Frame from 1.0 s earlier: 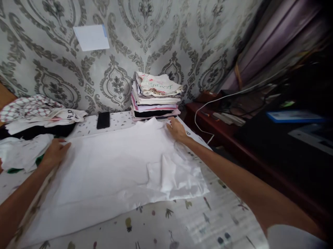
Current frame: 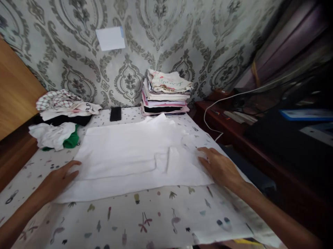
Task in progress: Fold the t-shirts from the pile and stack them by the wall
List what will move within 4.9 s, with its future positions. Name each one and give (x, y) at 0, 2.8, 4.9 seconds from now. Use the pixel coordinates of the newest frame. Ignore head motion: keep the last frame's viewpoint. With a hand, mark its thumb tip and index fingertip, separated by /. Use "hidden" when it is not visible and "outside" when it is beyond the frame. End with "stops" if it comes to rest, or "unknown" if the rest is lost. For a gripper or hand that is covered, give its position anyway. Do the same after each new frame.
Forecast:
white t-shirt: (137, 158) (131, 164) (129, 151)
left hand: (75, 166)/(77, 163) (113, 203)/(126, 191) unknown
right hand: (200, 155)/(196, 149) (188, 196)/(182, 188) (178, 153)/(182, 153)

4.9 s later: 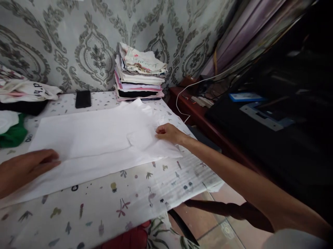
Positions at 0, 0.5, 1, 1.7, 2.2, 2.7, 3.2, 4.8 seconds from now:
white t-shirt: (103, 140) (107, 140) (105, 133) (103, 132) (113, 136) (106, 138) (107, 137) (108, 135)
right hand: (154, 137)/(157, 136) (158, 130)/(156, 132) unknown

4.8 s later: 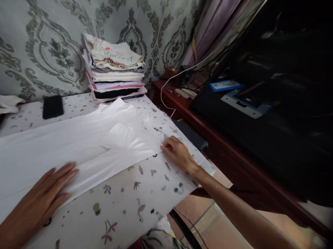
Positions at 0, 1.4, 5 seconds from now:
white t-shirt: (83, 149) (89, 151) (88, 159)
left hand: (69, 194)/(75, 170) (13, 213)/(17, 184) (60, 158)/(69, 146)
right hand: (163, 145)/(166, 149) (121, 146)/(116, 136) (140, 107)/(139, 108)

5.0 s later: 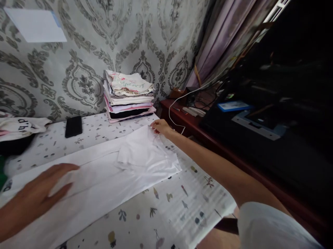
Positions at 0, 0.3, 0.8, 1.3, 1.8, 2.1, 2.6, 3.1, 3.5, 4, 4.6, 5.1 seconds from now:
left hand: (80, 179)/(88, 166) (130, 164)/(135, 163) (131, 158)/(134, 162) (138, 166)/(138, 168) (136, 143)/(137, 136) (144, 147)/(143, 137) (153, 158)/(150, 150) (148, 151)/(148, 154) (136, 159)/(138, 157) (25, 186)/(34, 181) (4, 188)/(15, 187) outside/(9, 198)
right hand: (150, 126)/(150, 128) (152, 132)/(148, 131) (152, 131)/(148, 130) (152, 131)/(149, 126) (152, 131)/(146, 126) (153, 129)/(148, 129) (153, 130)/(147, 128) (153, 128)/(147, 128) (139, 139)/(135, 132) (113, 155)/(113, 156) (117, 153)/(115, 157) (111, 153)/(117, 156)

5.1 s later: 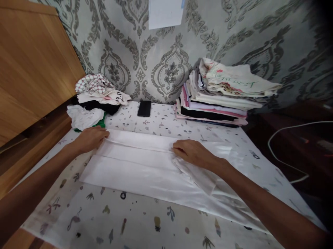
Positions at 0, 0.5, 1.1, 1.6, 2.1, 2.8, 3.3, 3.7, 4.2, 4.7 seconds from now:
white t-shirt: (157, 165) (157, 165) (155, 168) (155, 168) (164, 170) (166, 164) (171, 165) (171, 165) (170, 165) (168, 168)
left hand: (101, 138)/(105, 141) (139, 143)/(140, 133) (119, 139)/(121, 130) (118, 138)/(120, 130) unknown
right hand: (176, 149)/(182, 156) (153, 148)/(150, 137) (169, 146)/(168, 133) (213, 144)/(215, 134) (263, 177)/(252, 181) outside/(277, 232) (290, 233)/(286, 235) (290, 238)/(285, 235) (299, 244)/(295, 241) (267, 220)/(264, 220)

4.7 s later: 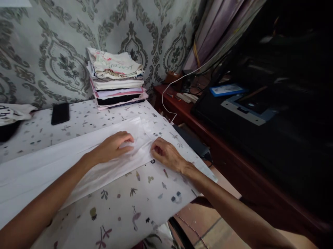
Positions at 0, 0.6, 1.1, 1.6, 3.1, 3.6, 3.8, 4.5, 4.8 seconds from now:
left hand: (133, 145)/(134, 144) (113, 128)/(114, 129) (112, 116)/(111, 115) (118, 138)/(122, 141) unknown
right hand: (153, 150)/(152, 152) (136, 136)/(138, 137) (131, 139)/(128, 140) (131, 165)/(124, 168) (165, 151)/(156, 141) (167, 150)/(155, 140) (166, 150)/(156, 141) (156, 96)/(146, 97) (156, 98)/(146, 98)

